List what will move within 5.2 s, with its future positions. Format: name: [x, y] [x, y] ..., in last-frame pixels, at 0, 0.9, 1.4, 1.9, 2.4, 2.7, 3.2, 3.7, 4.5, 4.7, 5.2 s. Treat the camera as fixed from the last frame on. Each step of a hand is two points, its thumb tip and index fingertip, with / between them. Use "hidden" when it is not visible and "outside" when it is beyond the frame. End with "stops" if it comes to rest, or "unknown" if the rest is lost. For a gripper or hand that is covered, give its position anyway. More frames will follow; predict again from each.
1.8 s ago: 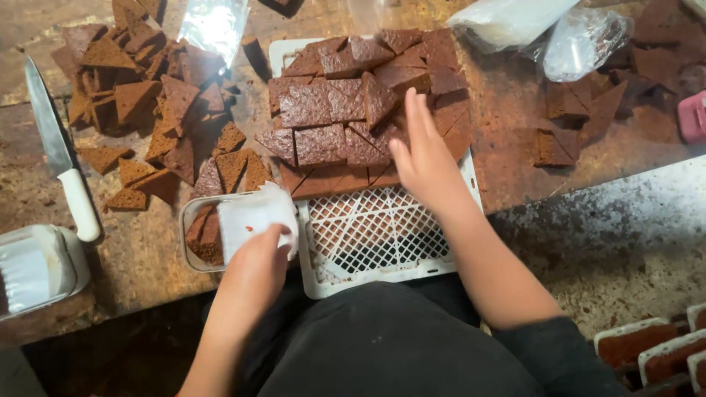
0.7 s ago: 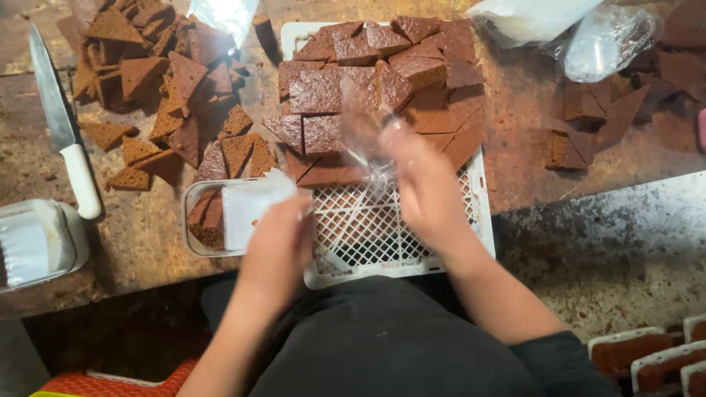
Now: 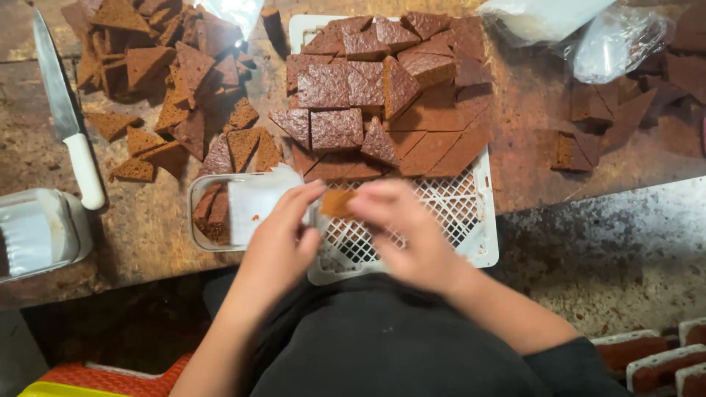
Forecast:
triangular brown cake piece: [377, 141] [377, 141] [362, 168] [311, 193] hidden hidden hidden hidden hidden hidden hidden
triangular brown cake piece: [398, 86] [398, 86] [398, 86] [398, 86] [377, 101] [342, 172] [361, 90] hidden hidden hidden hidden
triangular brown cake piece: [346, 125] [346, 125] [346, 125] [346, 125] [346, 125] [346, 125] [355, 119] [365, 112] hidden hidden hidden
triangular brown cake piece: [324, 133] [324, 133] [324, 133] [324, 133] [324, 133] [324, 133] [324, 133] [324, 133] [324, 133] [324, 133] [333, 151]
small clear plastic bag: hidden hidden [276, 212] [311, 177] hidden hidden hidden hidden hidden hidden hidden
small clear plastic bag: hidden hidden hidden hidden [281, 215] [287, 204] [361, 107] hidden hidden hidden hidden
small clear plastic bag: hidden hidden hidden hidden hidden hidden hidden [281, 209] [325, 186] [334, 90] hidden
left hand: [309, 227]/[322, 188] [335, 239]/[355, 209] [276, 223]/[277, 217] [341, 238]/[364, 198] [297, 231]/[295, 228] [283, 218]/[291, 189] [300, 230]/[305, 199] [300, 228]/[294, 228] [350, 250]/[369, 222] [300, 234]/[300, 213] [291, 227]/[277, 219]
right hand: [378, 221]/[354, 197] [358, 208]/[345, 204] [359, 185]/[364, 138] [346, 216]/[325, 204] [383, 125]/[391, 94] [357, 185]/[364, 160] [384, 138]/[383, 88] [372, 140]/[381, 138] [344, 210]/[318, 187] [366, 146]/[364, 101] [339, 178]/[332, 148]

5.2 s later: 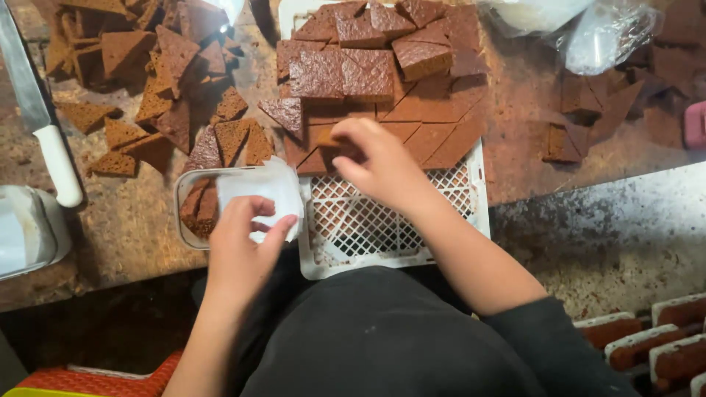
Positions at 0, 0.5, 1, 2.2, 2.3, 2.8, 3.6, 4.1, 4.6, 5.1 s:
triangular brown cake piece: [330, 139] [366, 158] [371, 161] hidden hidden hidden hidden hidden hidden hidden
triangular brown cake piece: hidden hidden hidden [405, 152] [387, 166] [303, 183] hidden hidden hidden hidden
triangular brown cake piece: hidden hidden hidden [402, 182] [384, 192] [384, 194] [360, 201] [337, 81] hidden hidden
triangular brown cake piece: hidden hidden hidden [364, 155] [364, 155] [364, 155] [364, 155] [371, 136] [377, 118] [334, 191]
small clear plastic bag: hidden hidden hidden hidden hidden hidden [307, 211] [346, 93] hidden hidden
small clear plastic bag: hidden hidden hidden hidden hidden hidden hidden hidden [279, 198] [331, 183]
left hand: [288, 219]/[273, 211] [280, 206]/[276, 202] [285, 207]/[287, 198] [287, 222]/[293, 214] [293, 221]/[300, 212] [352, 225]/[371, 196] [297, 221]/[311, 199] [306, 214]/[303, 189] [294, 216]/[298, 205] [356, 245]/[382, 217]
right hand: [338, 167]/[330, 137] [365, 169]/[361, 143] [370, 176]/[370, 148] [407, 196]/[406, 135] [396, 200]/[399, 151] [370, 236]/[349, 217] [376, 223]/[365, 191] [375, 157]/[366, 129] [387, 146]/[395, 132] [363, 215]/[331, 180]

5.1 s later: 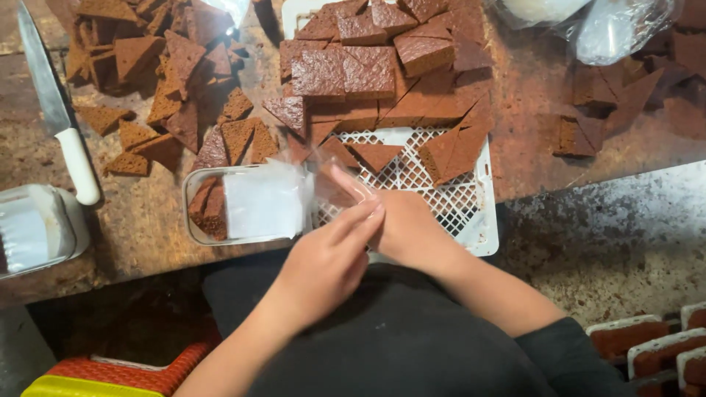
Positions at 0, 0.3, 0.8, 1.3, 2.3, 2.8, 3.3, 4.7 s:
triangular brown cake piece: [375, 156] [375, 156] [390, 167] [305, 185] hidden hidden hidden hidden
triangular brown cake piece: [335, 151] [335, 151] [335, 151] [335, 151] [296, 195] hidden hidden hidden
triangular brown cake piece: [438, 153] [438, 153] [438, 153] [438, 153] [438, 153] [437, 156] [323, 207] hidden
small clear plastic bag: hidden hidden [284, 201] [310, 168] hidden hidden hidden hidden
left hand: [356, 243]/[380, 215] [310, 212]/[270, 198] [290, 206]/[282, 202] [338, 241]/[356, 200] [338, 219]/[348, 187] [294, 227]/[290, 219] [305, 214]/[311, 177] [337, 231]/[362, 191]
right hand: [363, 214]/[332, 179] [384, 156]/[384, 97] [393, 182]/[395, 159] [342, 219]/[330, 209] [359, 232]/[337, 208] [422, 177]/[431, 142] [348, 226]/[324, 194] [361, 227]/[345, 208]

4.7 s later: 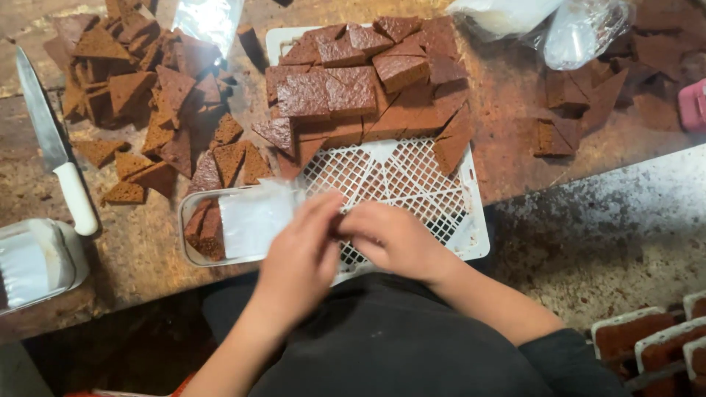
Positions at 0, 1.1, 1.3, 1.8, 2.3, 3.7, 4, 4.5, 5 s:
triangular brown cake piece: [450, 152] [430, 206] [383, 195] hidden hidden hidden hidden hidden hidden
triangular brown cake piece: hidden [397, 160] [397, 160] [397, 160] [397, 160] [403, 211] [399, 183] [342, 193] hidden
small clear plastic bag: hidden [276, 212] [313, 223] [368, 215] hidden hidden hidden hidden hidden
small clear plastic bag: hidden hidden hidden hidden hidden [356, 200] [320, 208] [338, 177] hidden
left hand: [328, 242]/[349, 201] [283, 228]/[284, 219] [296, 238]/[313, 206] [364, 262]/[390, 228] [395, 245]/[403, 233] [314, 200]/[295, 196] [311, 203]/[314, 196] [355, 251]/[377, 217] [283, 246]/[279, 246]
right hand: [351, 236]/[335, 219] [425, 195]/[407, 174] [399, 200]/[389, 177] [384, 217]/[367, 201] [416, 154]/[419, 154] [418, 207]/[396, 192] [419, 191]/[418, 175] [368, 216]/[366, 200] [400, 97]/[387, 48]

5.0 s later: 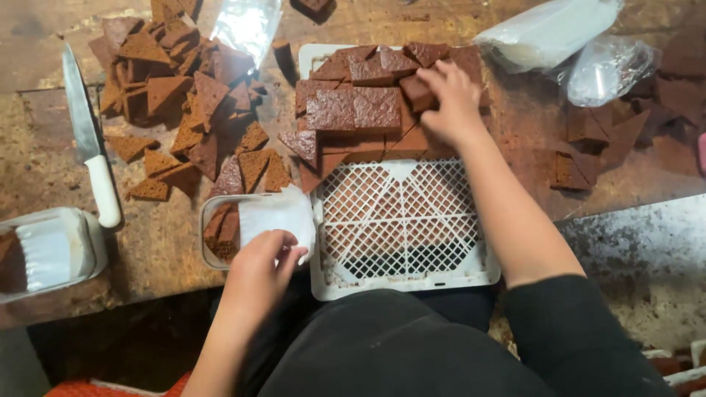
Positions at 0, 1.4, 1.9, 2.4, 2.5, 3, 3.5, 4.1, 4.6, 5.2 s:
large triangular brown cake piece: [418, 93] [379, 291] [420, 199] [410, 184] [405, 185] [393, 206] [393, 216] [347, 245] [380, 141] hidden
small clear plastic bag: hidden hidden [367, 204] [318, 238] [328, 239] [339, 248] [328, 240] [328, 218] [389, 161] hidden
left hand: [300, 253]/[296, 252] [352, 272]/[356, 206] [343, 248]/[305, 192] [315, 225]/[323, 207] [323, 234]/[338, 213] [328, 246]/[351, 225] [324, 247]/[346, 228] [335, 252]/[344, 214] [305, 243]/[306, 231] [338, 283]/[342, 262]
right hand: [427, 118]/[419, 70] [396, 293]/[361, 248] [439, 209]/[408, 200] [425, 193]/[427, 176] [425, 198]/[430, 176] [410, 221]/[416, 193] [411, 228]/[415, 201] [383, 268]/[349, 246] [428, 211]/[421, 175] [359, 275]/[350, 251]

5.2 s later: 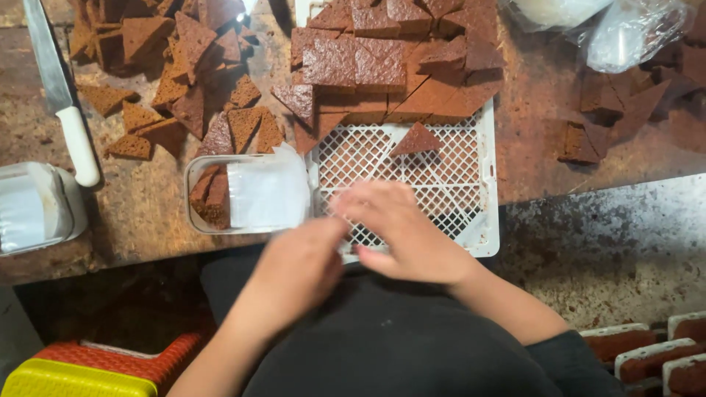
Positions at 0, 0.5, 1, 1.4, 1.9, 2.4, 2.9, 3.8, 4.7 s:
triangular brown cake piece: [416, 140] [416, 140] [407, 150] [382, 163] [372, 187] [392, 73] hidden hidden hidden
triangular brown cake piece: [328, 125] [328, 125] [328, 125] [328, 125] [328, 125] [328, 125] [328, 125] [358, 140] [412, 195]
small clear plastic bag: hidden [378, 167] [312, 212] [323, 219] [334, 219] [385, 92] hidden hidden hidden
small clear plastic bag: hidden hidden hidden hidden hidden hidden [354, 223] [304, 202] [365, 187]
left hand: [335, 254]/[340, 233] [330, 207]/[293, 181] [283, 198]/[267, 193] [305, 203]/[299, 194] [328, 225]/[344, 185] [300, 216]/[299, 194] [327, 222]/[293, 186] [287, 223]/[295, 214] [384, 205]/[402, 179]
right hand: [357, 246]/[349, 221] [413, 177]/[400, 204] [400, 165]/[421, 149] [382, 174]/[401, 155] [403, 205]/[388, 186] [407, 180]/[396, 140] [373, 201]/[359, 195] [366, 162]/[355, 134] [427, 219]/[414, 186]

